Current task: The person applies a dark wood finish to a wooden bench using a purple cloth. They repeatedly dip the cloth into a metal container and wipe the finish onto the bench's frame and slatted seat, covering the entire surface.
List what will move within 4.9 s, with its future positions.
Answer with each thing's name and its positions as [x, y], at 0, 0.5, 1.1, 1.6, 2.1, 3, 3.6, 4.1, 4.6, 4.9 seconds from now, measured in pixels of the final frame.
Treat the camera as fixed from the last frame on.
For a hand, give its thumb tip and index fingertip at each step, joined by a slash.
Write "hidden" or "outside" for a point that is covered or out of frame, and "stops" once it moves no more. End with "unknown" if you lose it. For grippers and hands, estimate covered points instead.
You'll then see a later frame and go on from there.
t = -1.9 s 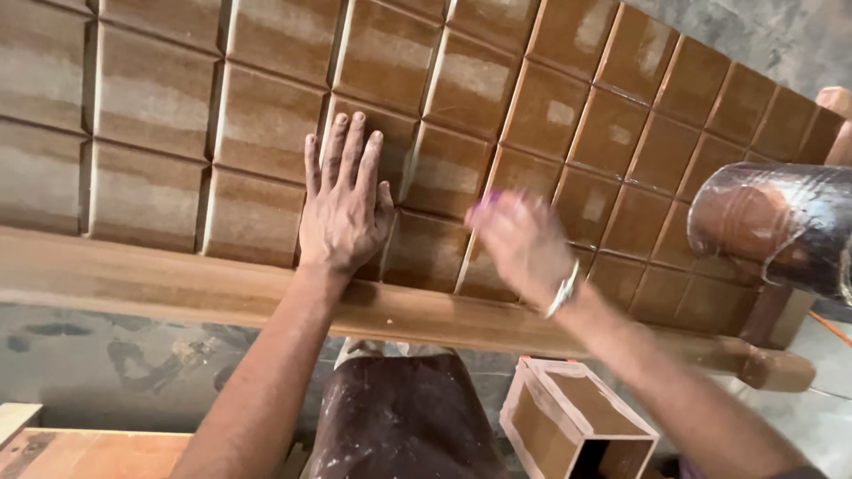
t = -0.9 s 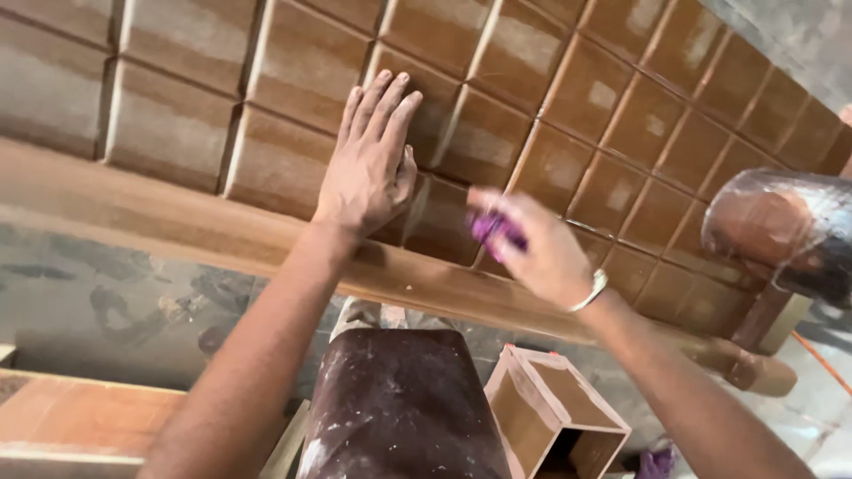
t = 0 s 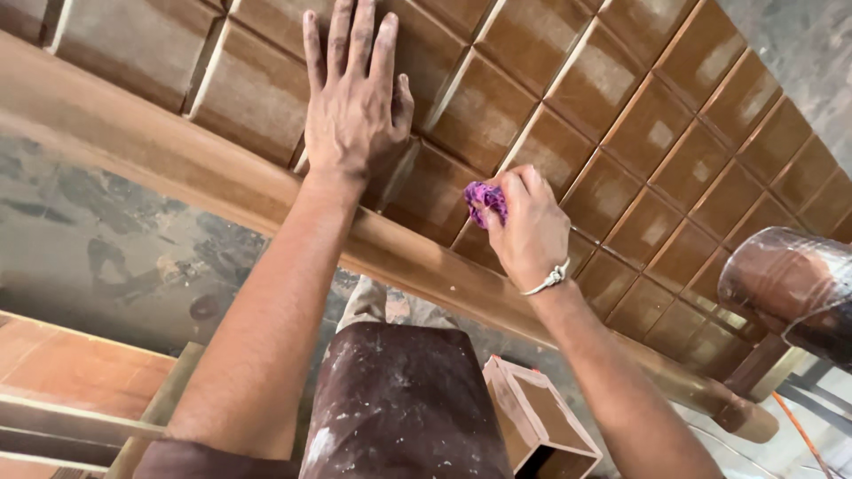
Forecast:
purple cloth: [485, 202] [533, 132] [556, 70] outside outside [457, 203] [625, 307] [490, 243] [489, 262] [439, 284]
left hand: [400, 79]/[386, 12] [405, 80]/[388, 13] [427, 70]/[407, 6] [430, 66]/outside [428, 62]/outside [424, 66]/outside [424, 83]/[409, 15] [432, 89]/[428, 28] [419, 93]/[418, 35] [420, 94]/[420, 35]
right hand: [475, 220]/[487, 200] [518, 135]/[542, 110] [545, 91]/[551, 53] outside outside [462, 215]/[431, 174] [606, 326]/[618, 294] [487, 285]/[496, 256] [478, 312]/[486, 273] [455, 313]/[444, 287]

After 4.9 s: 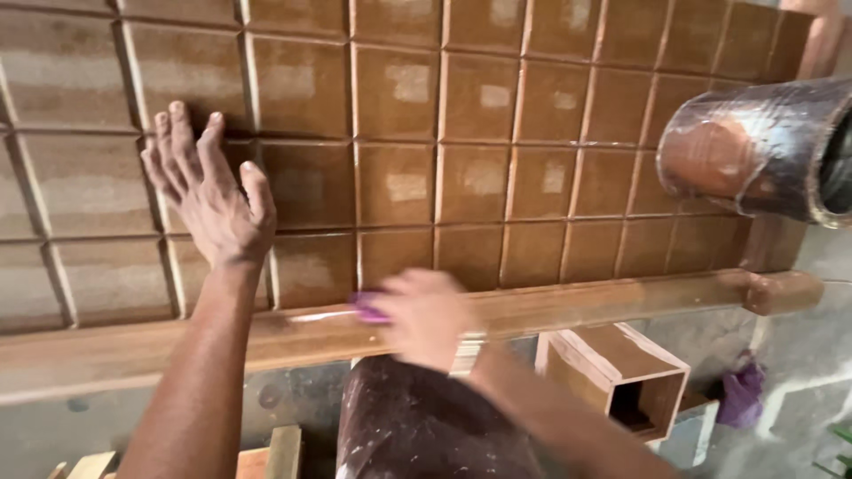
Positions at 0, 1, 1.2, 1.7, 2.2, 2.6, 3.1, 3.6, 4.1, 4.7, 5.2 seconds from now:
purple cloth: [371, 307] [474, 174] [593, 168] [471, 121] [304, 51] [587, 68] [493, 1] outside [620, 35] [686, 140] [728, 208]
left hand: [246, 163]/[214, 115] [227, 157]/[199, 110] [225, 156]/[193, 108] [223, 155]/[183, 105] [291, 180]/[263, 111] [286, 170]/[255, 103] [293, 165]/[268, 101] [294, 168]/[271, 105] [273, 174]/[252, 114] [223, 165]/[182, 97] [249, 168]/[216, 98]
right hand: [398, 326]/[379, 307] [480, 205]/[471, 188] [572, 199]/[581, 154] [474, 153]/[466, 130] [335, 115]/[306, 68] [560, 97]/[581, 47] [501, 36]/[481, 9] outside [629, 63]/[637, 17] [646, 186]/[648, 183] [761, 216]/[750, 192]

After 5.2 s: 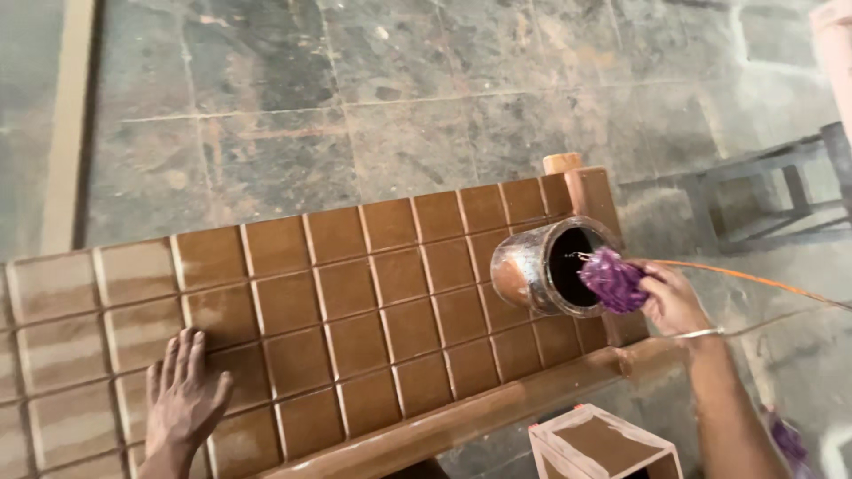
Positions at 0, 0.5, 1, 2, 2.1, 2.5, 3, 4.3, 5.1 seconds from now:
purple cloth: [612, 279] [525, 306] [277, 335] [311, 375] [317, 400] [302, 397] [277, 266] [200, 258] [202, 280]
left hand: [227, 373]/[197, 331] [260, 378]/[242, 337] [163, 367]/[120, 339] [183, 351]/[141, 326] [182, 352]/[140, 328] [185, 345]/[150, 323] [201, 334]/[164, 315] [197, 331]/[158, 310] [180, 343]/[151, 318]
right hand: [638, 279]/[622, 263] [562, 307]/[538, 278] [292, 348]/[275, 325] [327, 398]/[307, 391] [328, 418]/[305, 412] [321, 414]/[293, 409] [290, 276]/[279, 274] [206, 275]/[189, 269] [217, 289]/[204, 284]

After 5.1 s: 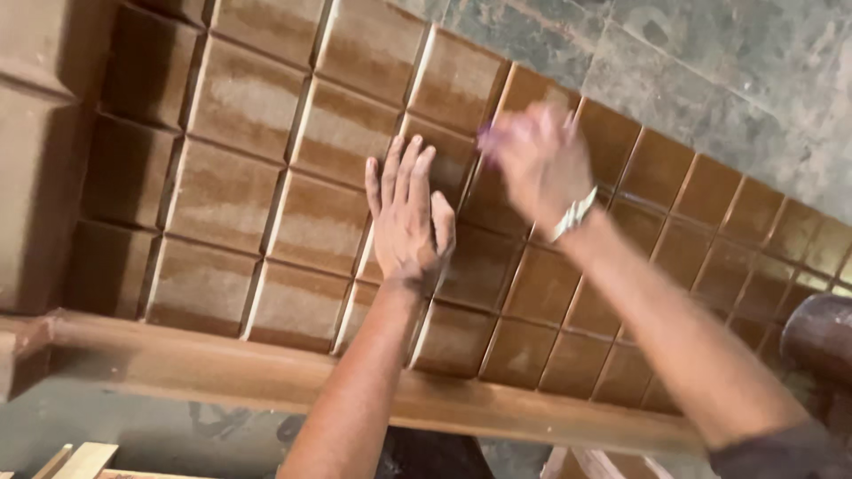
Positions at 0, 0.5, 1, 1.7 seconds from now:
purple cloth: [490, 141] [442, 278] [426, 296] [412, 353]
left hand: [437, 196]/[426, 148] [346, 228]/[334, 175] stops
right hand: [499, 162]/[486, 147] [458, 296]/[436, 260] [436, 315]/[422, 291] [418, 367]/[411, 351]

